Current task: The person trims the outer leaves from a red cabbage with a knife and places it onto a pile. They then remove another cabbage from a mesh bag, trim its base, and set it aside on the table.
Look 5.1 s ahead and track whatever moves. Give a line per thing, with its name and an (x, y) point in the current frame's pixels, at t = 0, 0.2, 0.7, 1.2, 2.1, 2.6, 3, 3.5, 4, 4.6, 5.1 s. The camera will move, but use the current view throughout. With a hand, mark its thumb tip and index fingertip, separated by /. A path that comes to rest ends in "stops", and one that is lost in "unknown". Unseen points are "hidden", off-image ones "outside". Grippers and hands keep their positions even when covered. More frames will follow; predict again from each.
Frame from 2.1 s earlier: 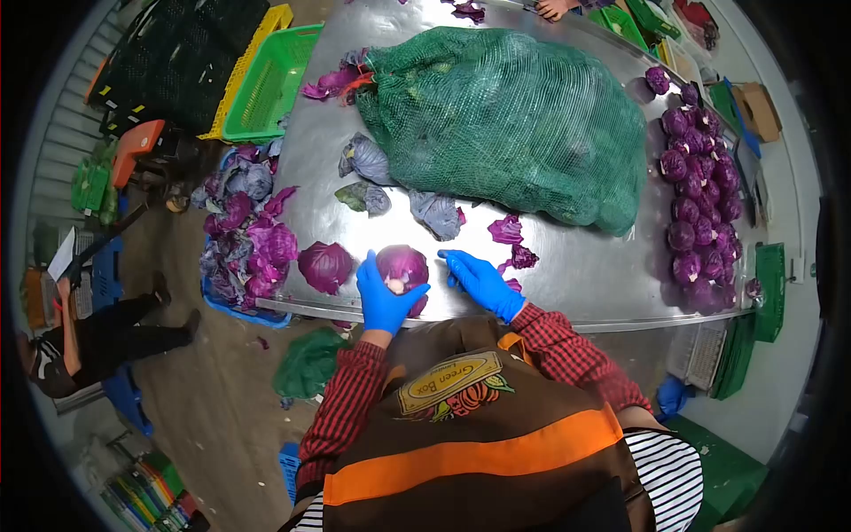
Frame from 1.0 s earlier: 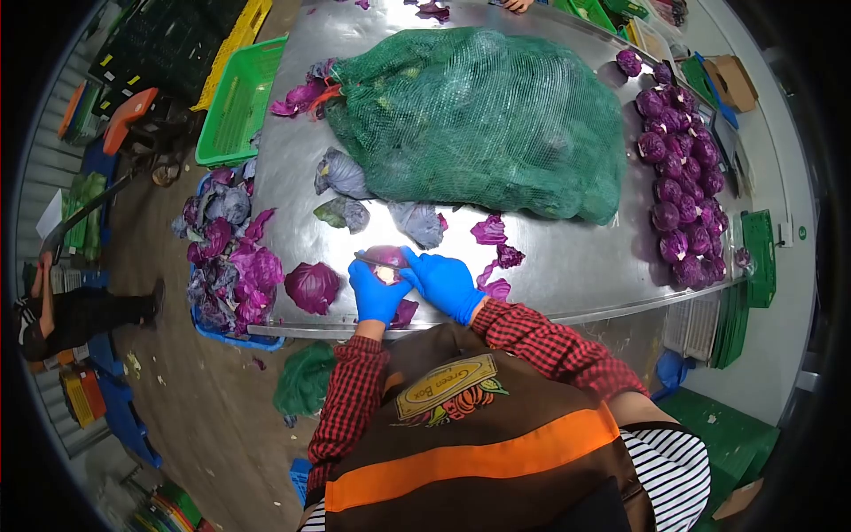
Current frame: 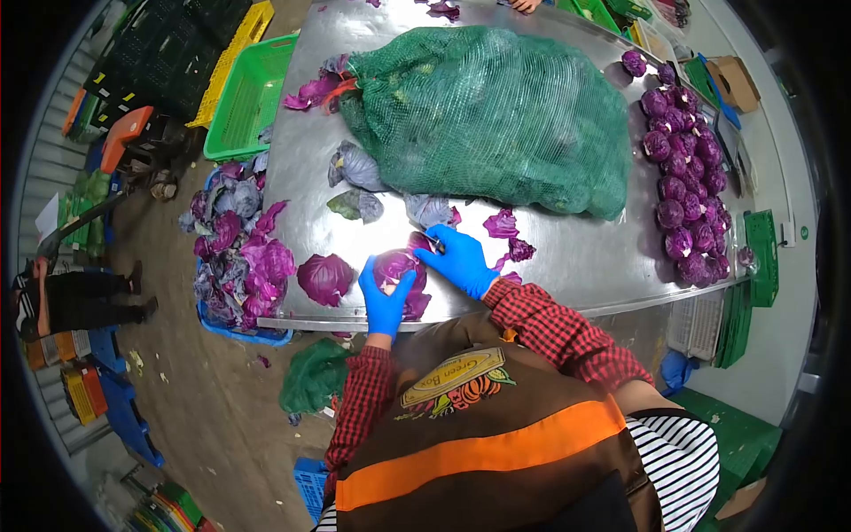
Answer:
red cabbage: (399, 273) (399, 281) (402, 284) (400, 289) (400, 286) (391, 290) (403, 289) (405, 291) (416, 291) (395, 291) (390, 289)
curved knife: (431, 241) (446, 235) (426, 260) (441, 240) (427, 253) (418, 262) (425, 268) (425, 253) (428, 265) (447, 251) (421, 249)
left hand: (412, 276)/(373, 257) (409, 288)/(373, 264) (413, 292)/(384, 262) (410, 297)/(384, 266) (412, 284)/(389, 255) (400, 296)/(368, 281) (417, 306)/(381, 274) (426, 307)/(381, 271) (437, 311)/(397, 271) (410, 297)/(374, 277) (381, 285)/(372, 280)
right hand: (421, 252)/(431, 236) (440, 241)/(454, 221) (424, 285)/(424, 270) (445, 251)/(448, 241) (416, 257)/(422, 252) (405, 281)/(416, 270) (421, 290)/(420, 273) (417, 275)/(419, 270) (430, 289)/(429, 274) (444, 268)/(450, 263) (409, 271)/(416, 269)

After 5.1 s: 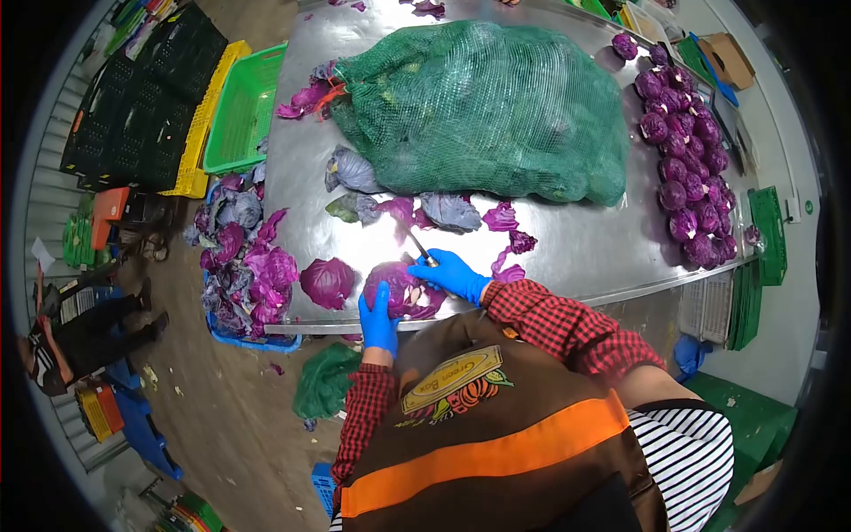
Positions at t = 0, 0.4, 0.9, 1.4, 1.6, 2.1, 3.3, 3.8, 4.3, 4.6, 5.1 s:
curved knife: (420, 247) (443, 248) (418, 250) stops
left hand: (383, 285)/(374, 281) (361, 286)/(402, 277) (417, 298)/(378, 268) (421, 296)/(378, 266) stops
right hand: (409, 270)/(417, 267) (427, 263)/(436, 244) (418, 274)/(417, 259) stops

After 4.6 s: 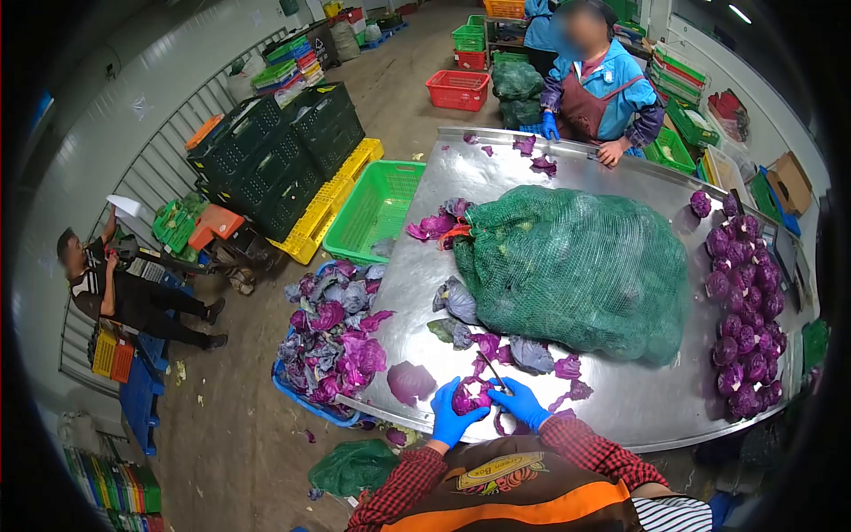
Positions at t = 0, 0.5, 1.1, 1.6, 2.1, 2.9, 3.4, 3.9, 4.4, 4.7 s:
curved knife: (496, 375) (496, 375) (496, 376) (502, 389) (514, 380) stops
left hand: (484, 412)/(456, 381) (485, 412)/(456, 381) (483, 412)/(456, 381) (421, 324)/(411, 303) (370, 194)/(341, 175) (368, 228)/(355, 214) (366, 254)/(346, 241) (377, 256)/(360, 245) (428, 331)/(420, 327) (459, 413)/(455, 387)
right hand: (490, 392)/(491, 383) (489, 392)/(490, 382) (490, 393)/(491, 382) (496, 395)/(504, 386) (510, 392)/(510, 399) (512, 390)/(510, 397) stops

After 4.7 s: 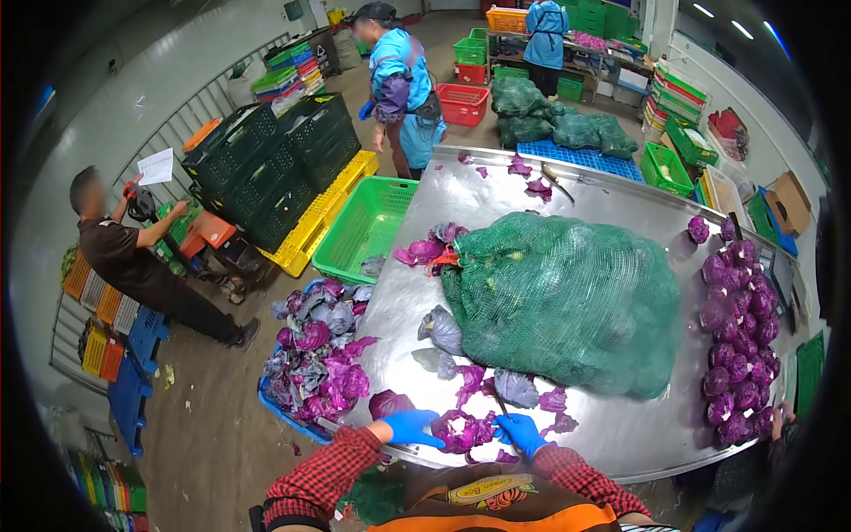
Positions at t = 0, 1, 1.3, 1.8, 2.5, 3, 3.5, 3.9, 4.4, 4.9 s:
left hand: (440, 445)/(437, 417) (468, 437)/(450, 411) (469, 436)/(452, 410) (468, 435)/(450, 409) (470, 434)/(452, 409) (470, 435)/(443, 406) (479, 433)/(464, 417) stops

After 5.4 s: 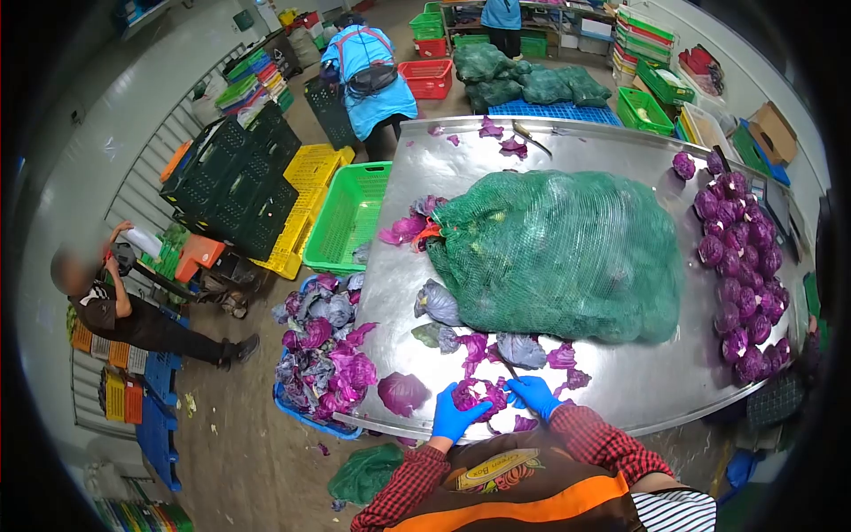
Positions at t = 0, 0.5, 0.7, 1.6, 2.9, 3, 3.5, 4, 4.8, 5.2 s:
curved knife: (513, 374) (513, 374) (513, 374) (514, 375) (514, 375) (514, 375) (514, 374) (515, 375) (520, 379) (492, 387)
left hand: (492, 405)/(464, 385) (491, 405)/(465, 385) (490, 404)/(468, 386) (497, 413)/(472, 395) (497, 417)/(460, 390) (498, 417)/(460, 389) (496, 417)/(462, 390) (497, 415)/(467, 392) (502, 427)/(469, 385) (490, 431)/(460, 391)

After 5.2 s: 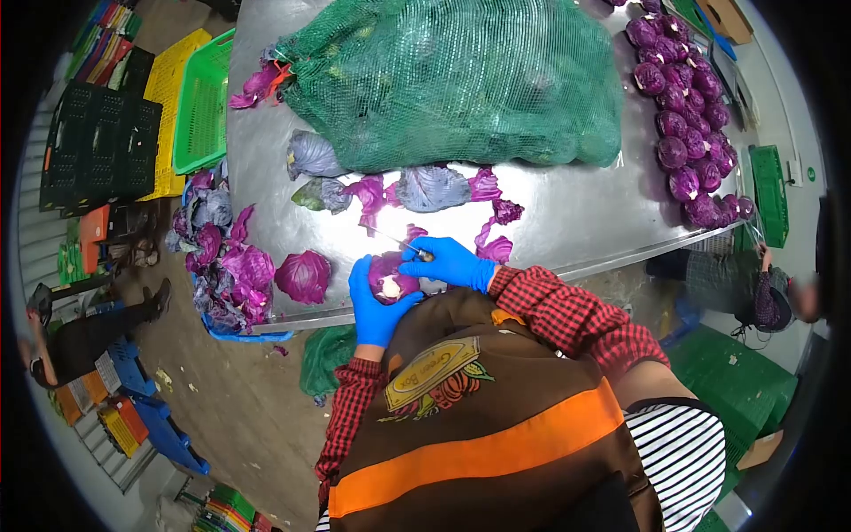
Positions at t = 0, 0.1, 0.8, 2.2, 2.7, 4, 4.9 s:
red cabbage: (394, 277) (395, 277) (382, 269) (374, 260) (376, 262) (402, 282) (593, 199)
curved knife: (402, 243) (404, 241) (412, 219) (416, 210) (391, 236) (418, 251) (623, 187)
left hand: (416, 297)/(366, 258) (415, 295)/(370, 257) (358, 274)/(355, 247) (332, 278)/(353, 246) (343, 268)/(363, 248) (364, 271)/(386, 259) (419, 224)/(419, 205)
right hand: (403, 270)/(400, 251) (401, 266)/(407, 259) (408, 237)/(402, 244) (405, 265)/(404, 225) (413, 252)/(413, 237) (422, 265)/(416, 252) (623, 207)/(603, 193)

